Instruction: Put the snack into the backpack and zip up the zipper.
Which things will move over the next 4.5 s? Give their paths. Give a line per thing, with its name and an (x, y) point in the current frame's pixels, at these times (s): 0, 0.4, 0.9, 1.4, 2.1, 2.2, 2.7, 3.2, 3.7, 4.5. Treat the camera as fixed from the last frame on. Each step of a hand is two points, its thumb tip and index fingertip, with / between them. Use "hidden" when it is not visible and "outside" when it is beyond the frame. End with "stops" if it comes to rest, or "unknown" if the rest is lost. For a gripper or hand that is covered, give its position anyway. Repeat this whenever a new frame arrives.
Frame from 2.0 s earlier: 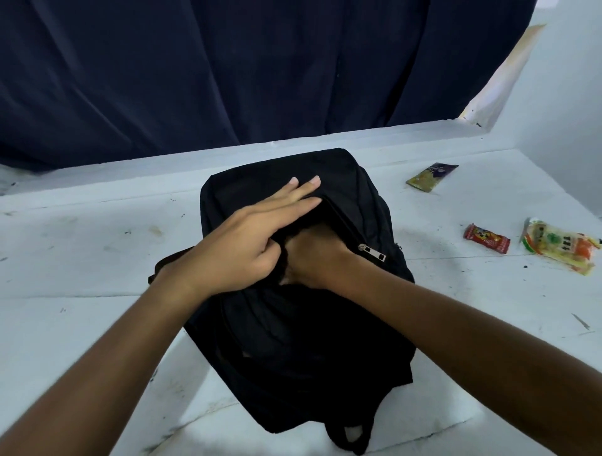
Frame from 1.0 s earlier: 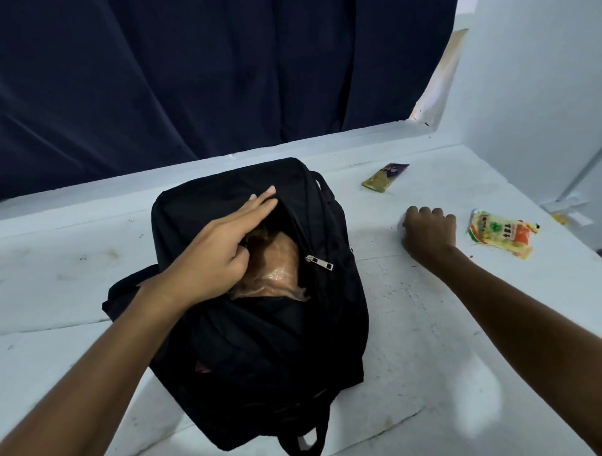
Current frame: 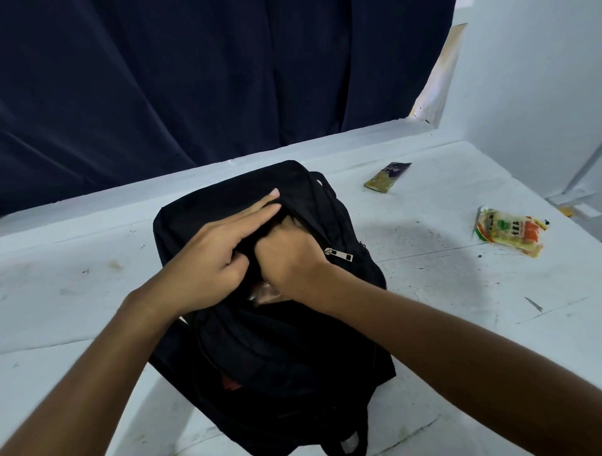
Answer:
black backpack: (273, 310) (271, 309) (275, 318) (278, 323) (277, 329) (275, 328) (285, 308) (288, 290) (287, 296) (266, 320)
small red snack packet: (282, 260) (284, 242) stops
yellow, green and orange snack packet: (510, 230) (510, 230) (519, 242) (349, 235) hidden hidden hidden hidden hidden hidden
gold and purple sachet: (388, 177) (388, 177) (388, 177) (388, 177) (388, 177) (388, 177) (384, 179) (380, 180) (352, 172) (243, 282)
left hand: (233, 254)/(281, 199) (243, 259)/(286, 203) (244, 261)/(285, 206) (239, 270)/(280, 214) (204, 256)/(268, 202) (201, 255)/(264, 200) (220, 247)/(268, 191) (228, 248)/(265, 196) (230, 249)/(266, 200) (215, 248)/(272, 202)
right hand: (254, 269)/(257, 237) (392, 188)/(374, 187) (468, 244)/(465, 233) (340, 238)/(320, 194) (246, 256)/(249, 244) (249, 252)/(244, 242) (312, 186)/(298, 192) (386, 193)/(372, 175) (362, 180)/(354, 167) (260, 307)/(257, 266)

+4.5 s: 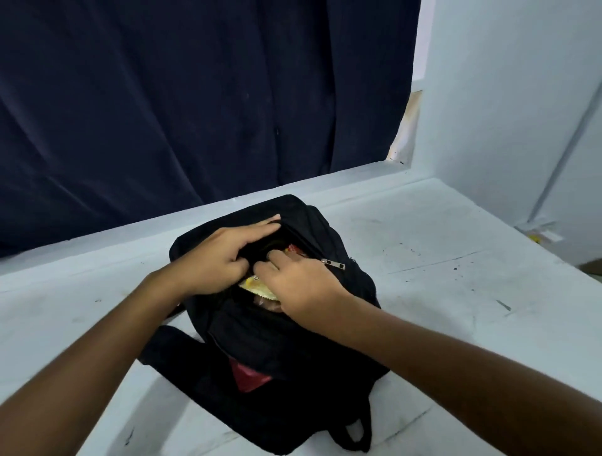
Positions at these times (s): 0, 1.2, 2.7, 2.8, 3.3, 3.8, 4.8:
black backpack: (277, 320) (285, 314) (288, 313) stops
bread in clear wrapper: (270, 303) (290, 300) hidden hidden hidden hidden hidden
left hand: (234, 259)/(280, 221) (246, 306)/(260, 271) (315, 287)/(293, 278) (320, 286)/(294, 280) (368, 276)/(352, 274) (336, 284)/(337, 272) (335, 279)/(337, 278)
right hand: (270, 311)/(268, 275) (308, 270)/(294, 274) (348, 283)/(350, 282) (348, 282)/(349, 282) (355, 276)/(356, 264) (362, 267)/(360, 261) (354, 281)/(343, 270)

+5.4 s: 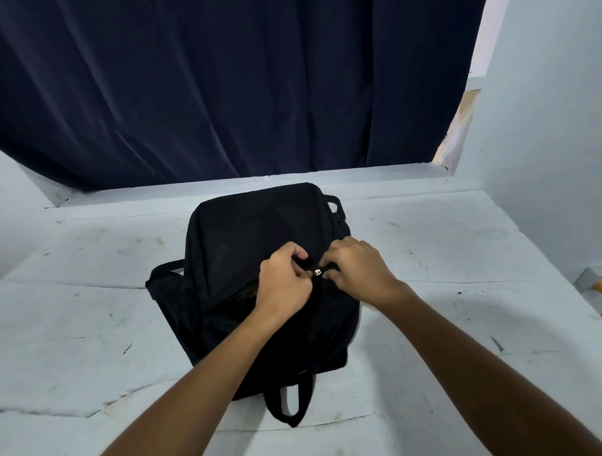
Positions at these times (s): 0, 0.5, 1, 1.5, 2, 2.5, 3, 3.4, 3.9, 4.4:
black backpack: (271, 287) (269, 289) (269, 288) (268, 285) (265, 283) (253, 295) (246, 309) (247, 308) (248, 304) (253, 301)
left hand: (304, 273)/(306, 260) (182, 322)/(171, 314) (238, 292)/(238, 284) (350, 278)/(364, 264) (349, 285)/(361, 270) (259, 414)/(271, 392) (267, 397)/(271, 386) (263, 387)/(276, 393) (269, 389)/(268, 391) (178, 374)/(177, 380)
right hand: (322, 267)/(317, 260) (325, 277)/(322, 273) (364, 270)/(353, 254) (380, 296)/(373, 303) (289, 399)/(297, 407) (270, 413)/(275, 421) (281, 410)/(273, 409) (278, 370)/(270, 397) (271, 379)/(268, 394) (278, 380)/(274, 391)

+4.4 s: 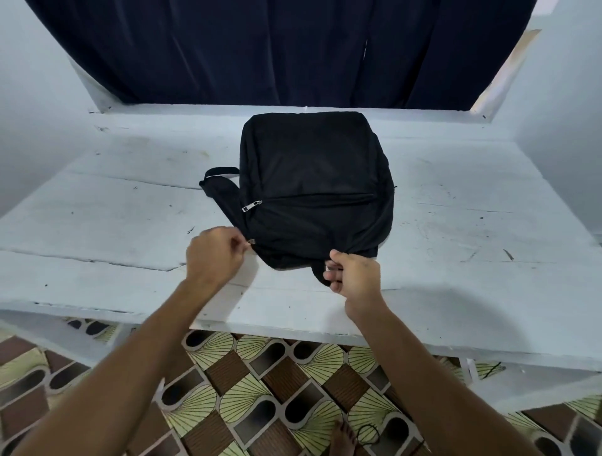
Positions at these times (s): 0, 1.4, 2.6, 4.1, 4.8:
black backpack: (315, 190) (319, 185) (314, 79) (313, 107) (260, 80)
left hand: (246, 243)/(246, 247) (257, 227)/(268, 203) outside (281, 99)/(276, 125) (256, 159)/(211, 118)
right hand: (330, 253)/(327, 261) (304, 253)/(298, 243) outside (329, 140)/(328, 131) (313, 99)/(314, 90)

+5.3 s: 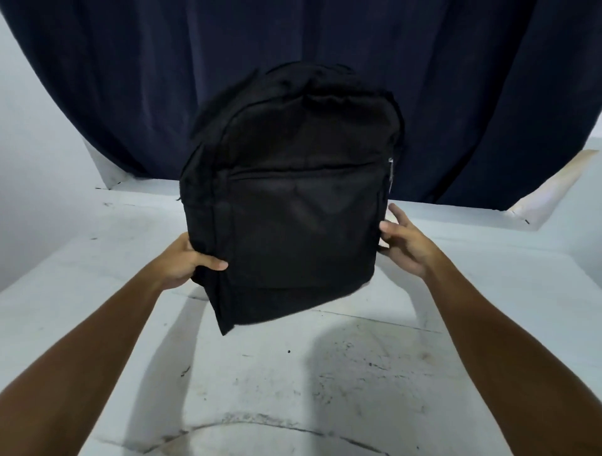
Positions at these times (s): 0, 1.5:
black backpack: (292, 193) (335, 160)
left hand: (229, 274)/(237, 243) (273, 168)/(276, 169)
right hand: (371, 230)/(379, 203) (390, 174)/(386, 186)

